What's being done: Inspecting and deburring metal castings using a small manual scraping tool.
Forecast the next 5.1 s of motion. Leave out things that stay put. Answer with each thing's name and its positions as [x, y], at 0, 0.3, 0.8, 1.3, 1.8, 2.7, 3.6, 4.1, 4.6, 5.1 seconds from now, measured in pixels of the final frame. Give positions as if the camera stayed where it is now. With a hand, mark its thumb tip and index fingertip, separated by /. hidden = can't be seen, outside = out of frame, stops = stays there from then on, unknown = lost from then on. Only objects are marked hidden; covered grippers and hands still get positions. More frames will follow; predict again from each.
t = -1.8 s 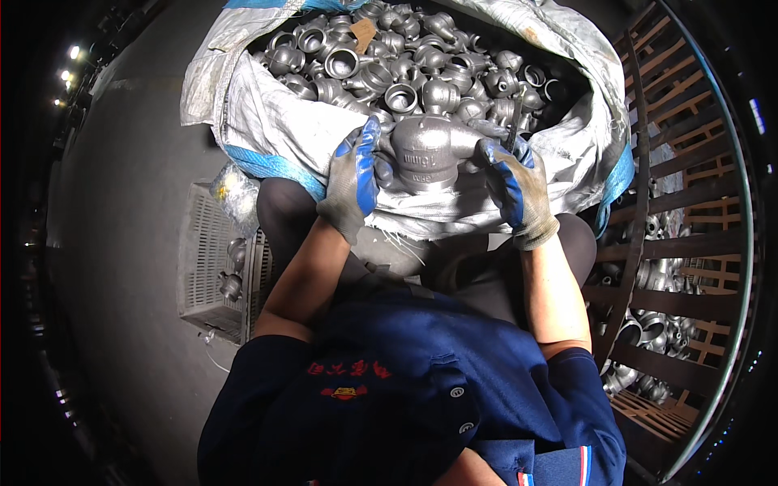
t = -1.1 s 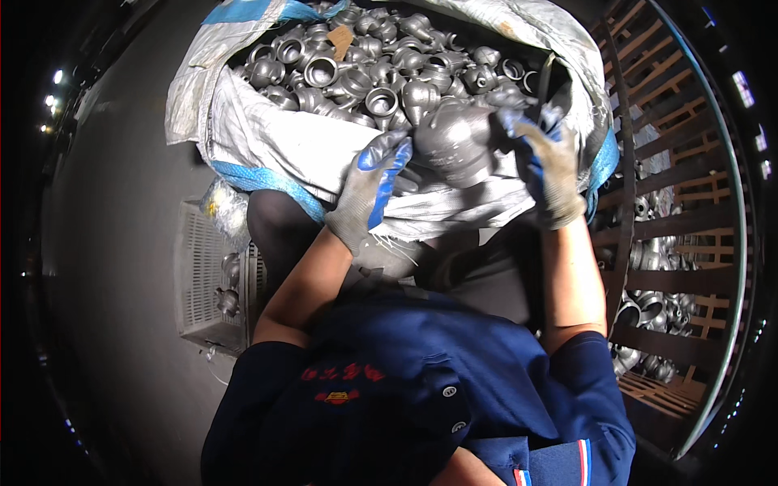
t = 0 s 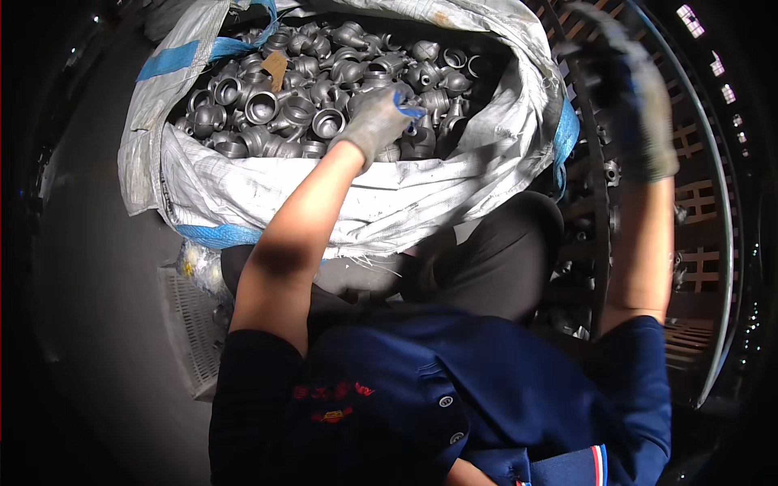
grey metal casting: hidden [419, 141] [394, 94] [376, 146] [378, 168] [351, 159] [337, 142] [347, 142] [355, 146] [357, 148]
thin metal scraping tool: [467, 82] [462, 81] [494, 66] [448, 80] [431, 99] [450, 86] [425, 122] [429, 113] hidden hidden
left hand: [416, 112]/[409, 100] [419, 134]/[411, 118] [376, 88]/[379, 75] [347, 173]/[335, 130] [411, 192]/[347, 126] [293, 158]/[343, 133] [293, 148]/[321, 126] [295, 150]/[301, 125] [302, 155]/[308, 127] [305, 155]/[309, 127]
right hand: [629, 51]/[599, 32] [451, 104]/[443, 102] [473, 94]/[464, 87] [418, 113]/[409, 108] [403, 145]/[396, 130] [422, 118]/[425, 133] [389, 163]/[389, 141] [415, 146]/[402, 139] [422, 125]/[414, 141] [426, 122]/[416, 143]

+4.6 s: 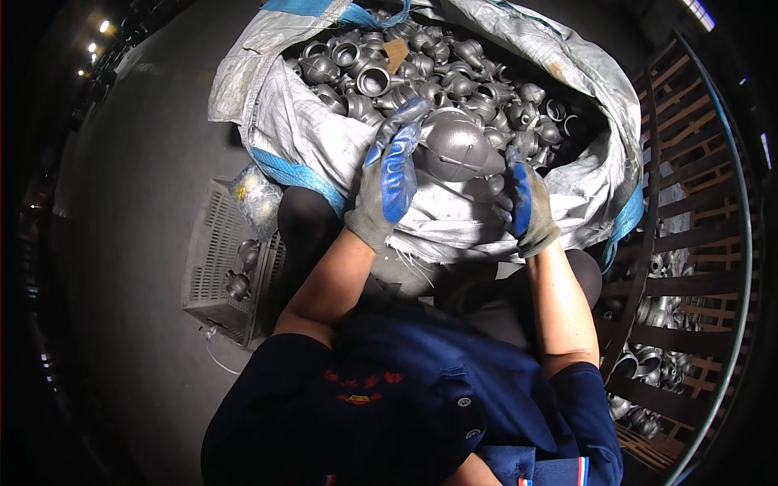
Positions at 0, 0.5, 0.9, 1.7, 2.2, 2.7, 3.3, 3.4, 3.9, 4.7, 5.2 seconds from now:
grey metal casting: [456, 146] [457, 148] [448, 158] [574, 156] hidden hidden hidden hidden hidden hidden hidden
thin metal scraping tool: hidden hidden hidden hidden hidden hidden [460, 131] [460, 129] [463, 127] [469, 151] [510, 124]
left hand: [412, 131]/[425, 111] [415, 132]/[427, 111] [404, 135]/[418, 129] [415, 140]/[423, 141] [422, 151]/[429, 147] [417, 141]/[427, 138] [382, 115]/[376, 101] [379, 122]/[378, 105] [392, 138]/[394, 115] [392, 132]/[394, 114] [391, 82]/[388, 65]
right hand: [516, 154]/[504, 165] [521, 152]/[505, 167] [505, 168]/[500, 152] [639, 146]/[632, 135] unknown

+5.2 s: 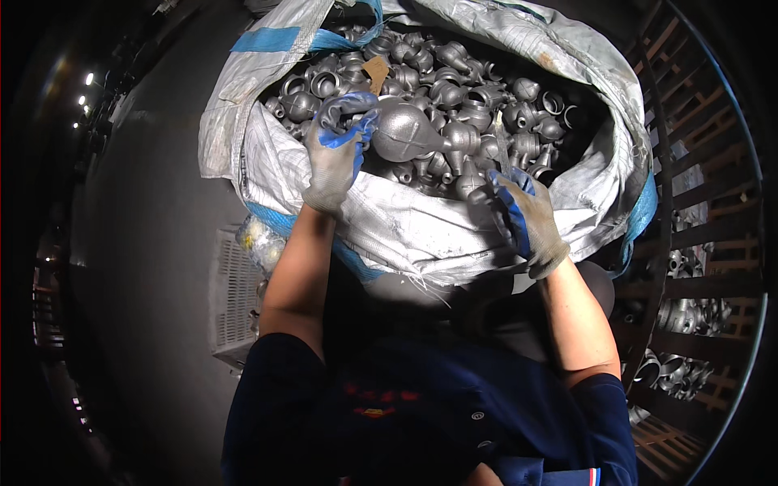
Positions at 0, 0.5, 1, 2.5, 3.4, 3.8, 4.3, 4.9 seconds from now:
grey metal casting: [402, 131] [447, 175] [441, 188] [418, 194] [422, 202] [424, 203] stops
thin metal scraping tool: [501, 146] [527, 151] [525, 166] [448, 198] [458, 214] [458, 214] [461, 208] [461, 201]
left hand: [366, 122]/[359, 104] [402, 175]/[402, 152] [402, 190]/[410, 157] [382, 173]/[424, 160] [383, 173]/[415, 165] [387, 175]/[420, 168] [389, 177]/[425, 169] [399, 180]/[432, 171]
right hand: [496, 176]/[491, 183] [500, 186]/[497, 183] [487, 201]/[492, 178] [488, 236]/[478, 203] [489, 225]/[477, 212] [493, 219]/[477, 207] [492, 228]/[481, 204] [500, 237]/[487, 205]

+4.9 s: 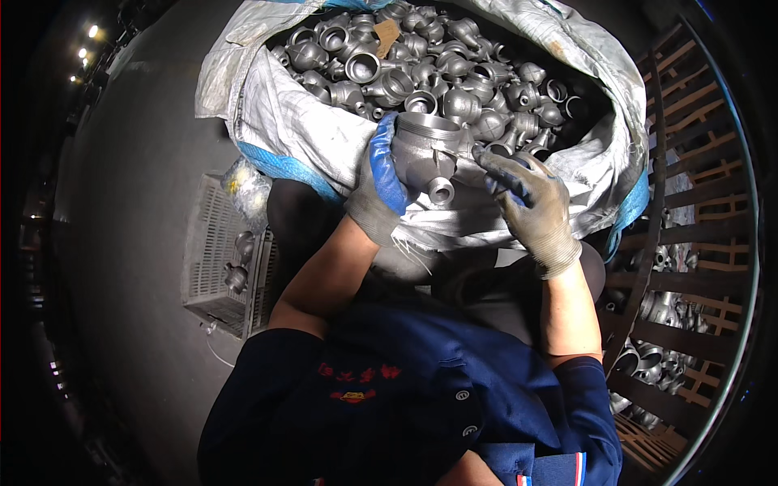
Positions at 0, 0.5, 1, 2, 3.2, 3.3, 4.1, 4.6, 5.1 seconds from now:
grey metal casting: [429, 151] [449, 162] [440, 165] hidden [422, 149] [422, 150] [427, 172] [428, 176] [432, 178]
thin metal scraping tool: [462, 149] [495, 130] hidden hidden [452, 170] [452, 170] [441, 193] [441, 203] [444, 204]
left hand: [402, 122]/[435, 119] [428, 127]/[460, 130] [461, 192]/[469, 161] [531, 192]/[534, 162] [403, 175]/[410, 157] [404, 177]/[412, 157] [432, 214]/[436, 188] [440, 215]/[441, 183] [441, 221]/[443, 191]
right hand: [497, 191]/[488, 156] [473, 171]/[479, 145] [458, 186]/[468, 161] [464, 238]/[475, 202] [470, 209]/[464, 178] [469, 210]/[463, 180] [471, 245]/[461, 202] [472, 249]/[459, 216] [471, 237]/[459, 203]

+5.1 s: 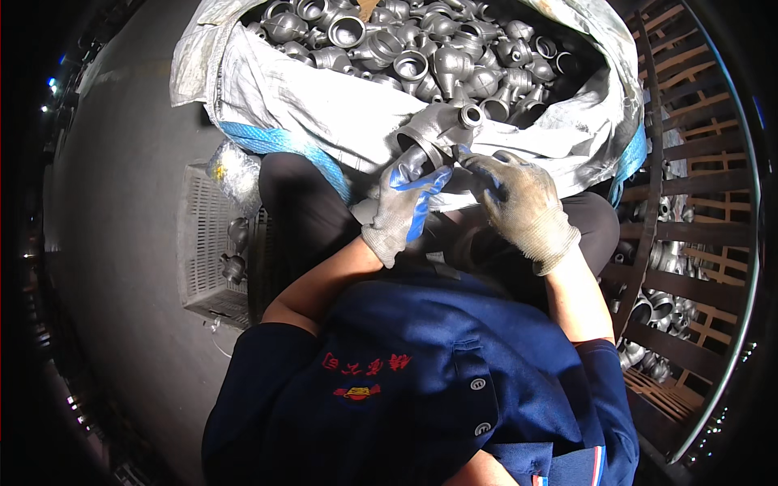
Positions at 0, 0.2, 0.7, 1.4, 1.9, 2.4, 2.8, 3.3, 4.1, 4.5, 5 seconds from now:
grey metal casting: [439, 132] [439, 133] [452, 140] [432, 137] [429, 126] [432, 111] [432, 112] [452, 125] [493, 116] [505, 110] [484, 110]
thin metal scraping tool: [455, 158] [464, 170] [471, 169] [463, 121] [472, 105] [475, 137] [464, 138] [524, 109] [585, 100] [582, 97] [579, 95]
left hand: [452, 176]/[451, 145] [449, 171]/[447, 143] [445, 181]/[445, 151] [408, 121]/[424, 108] [427, 155]/[436, 124] [411, 138]/[432, 120] [420, 153]/[430, 133] [426, 142]/[424, 116] [491, 156]/[512, 106] [428, 114]/[448, 96] [490, 118]/[471, 80]
right hand: [486, 191]/[471, 156] [492, 196]/[479, 163] [499, 211]/[486, 182] [449, 130]/[454, 99] [460, 116]/[460, 98] [484, 174]/[479, 140] [471, 174]/[470, 142] [494, 156]/[504, 109] [540, 121]/[539, 109] [567, 110]/[557, 93] [539, 125]/[540, 100]

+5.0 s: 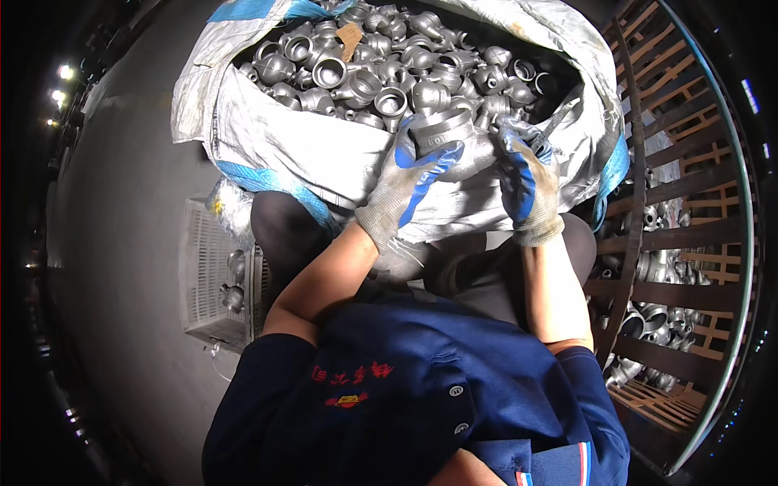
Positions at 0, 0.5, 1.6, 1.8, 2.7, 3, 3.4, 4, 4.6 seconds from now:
grey metal casting: [450, 143] [455, 170] [389, 149] [393, 149] [391, 146] [386, 148] [381, 152] stops
thin metal scraping tool: [541, 116] [539, 114] [426, 172] [427, 171] [434, 175] [429, 169] [420, 171] [414, 164] [415, 177]
left hand: [450, 151]/[435, 115] [438, 192]/[446, 156] [387, 190]/[394, 165] [387, 192]/[395, 169] [390, 198]/[393, 168] [386, 191]/[390, 158] [393, 187]/[392, 166] [389, 186]/[391, 160] [395, 187]/[392, 159]
right hand: [506, 152]/[507, 126] [512, 136]/[495, 126] [451, 217]/[445, 179] [452, 210]/[446, 173] [455, 223]/[448, 188] [465, 208]/[449, 172] [457, 212]/[440, 179] [461, 215]/[436, 177] [453, 215]/[433, 179]

